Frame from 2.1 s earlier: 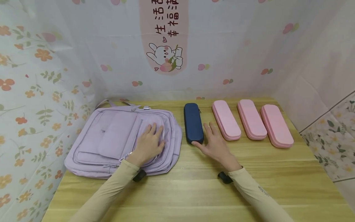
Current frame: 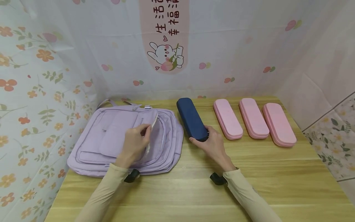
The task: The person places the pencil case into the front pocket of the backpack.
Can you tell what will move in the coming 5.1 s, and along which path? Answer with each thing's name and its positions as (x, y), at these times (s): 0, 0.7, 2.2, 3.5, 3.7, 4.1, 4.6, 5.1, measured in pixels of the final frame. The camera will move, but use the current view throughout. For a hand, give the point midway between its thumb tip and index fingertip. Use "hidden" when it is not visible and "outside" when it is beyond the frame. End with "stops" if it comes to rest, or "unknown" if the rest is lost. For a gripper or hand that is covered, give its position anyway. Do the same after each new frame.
navy blue pencil case: (192, 119) (176, 127) (142, 147) stops
left hand: (152, 127) (140, 121) (132, 117) (130, 118) (130, 118) (132, 120) stops
right hand: (199, 132) (186, 140) (158, 149) (159, 145) (165, 140) (183, 129) (203, 125) (226, 124)

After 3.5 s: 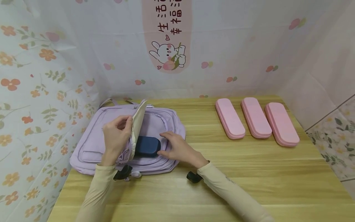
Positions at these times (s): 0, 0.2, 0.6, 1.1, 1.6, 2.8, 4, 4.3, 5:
pink pencil case: (230, 118) (230, 118) (230, 118) (230, 118) (230, 118) (229, 117) (199, 117) (185, 122) (157, 127)
right hand: (161, 144) (167, 140) (186, 129) (205, 124) (228, 123) (236, 130) (213, 129) (201, 132) (179, 129)

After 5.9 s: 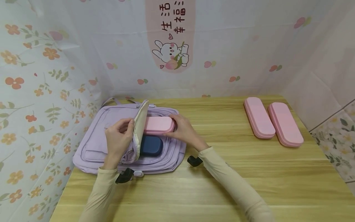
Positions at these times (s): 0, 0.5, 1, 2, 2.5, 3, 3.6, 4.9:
right hand: (168, 126) (163, 125) (161, 125) (181, 121) (203, 117) (231, 119) (253, 121) (267, 129)

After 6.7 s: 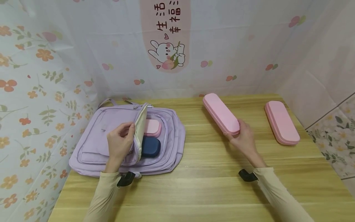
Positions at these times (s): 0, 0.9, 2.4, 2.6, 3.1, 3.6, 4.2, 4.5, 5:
pink pencil case: (221, 115) (196, 124) (168, 143) (166, 143) (160, 142) (152, 143) (146, 142) stops
right hand: (234, 128) (213, 135) (194, 144) (191, 145) (185, 144) (175, 147) (167, 146) (162, 145) (157, 145)

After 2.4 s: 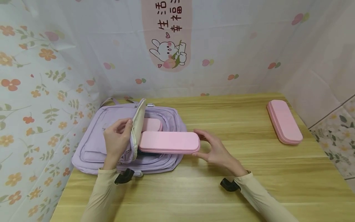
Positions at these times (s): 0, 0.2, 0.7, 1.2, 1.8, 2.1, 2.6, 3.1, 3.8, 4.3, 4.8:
pink pencil case: (169, 142) (168, 142) (161, 141) (153, 142) (147, 141) (147, 141) (146, 140) (150, 140) stops
left hand: (132, 120) (132, 119) (132, 118) (133, 118) (134, 118) (135, 119) (136, 119) (136, 121) (140, 123) stops
right hand: (195, 143) (192, 144) (186, 143) (176, 146) (168, 145) (163, 144) (158, 144) (161, 142) (184, 135) (205, 130) (229, 126)

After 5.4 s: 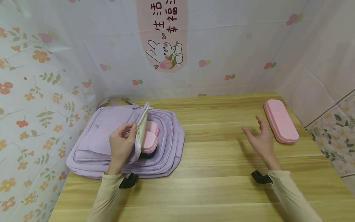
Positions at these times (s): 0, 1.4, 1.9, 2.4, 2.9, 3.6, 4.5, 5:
pink pencil case: (281, 121) (280, 119) (281, 120) (279, 119) (267, 115) (248, 115) (218, 118) (203, 117)
right hand: (253, 121) (288, 132) (290, 135) (291, 133) (280, 129) (262, 130) (236, 130) (221, 128)

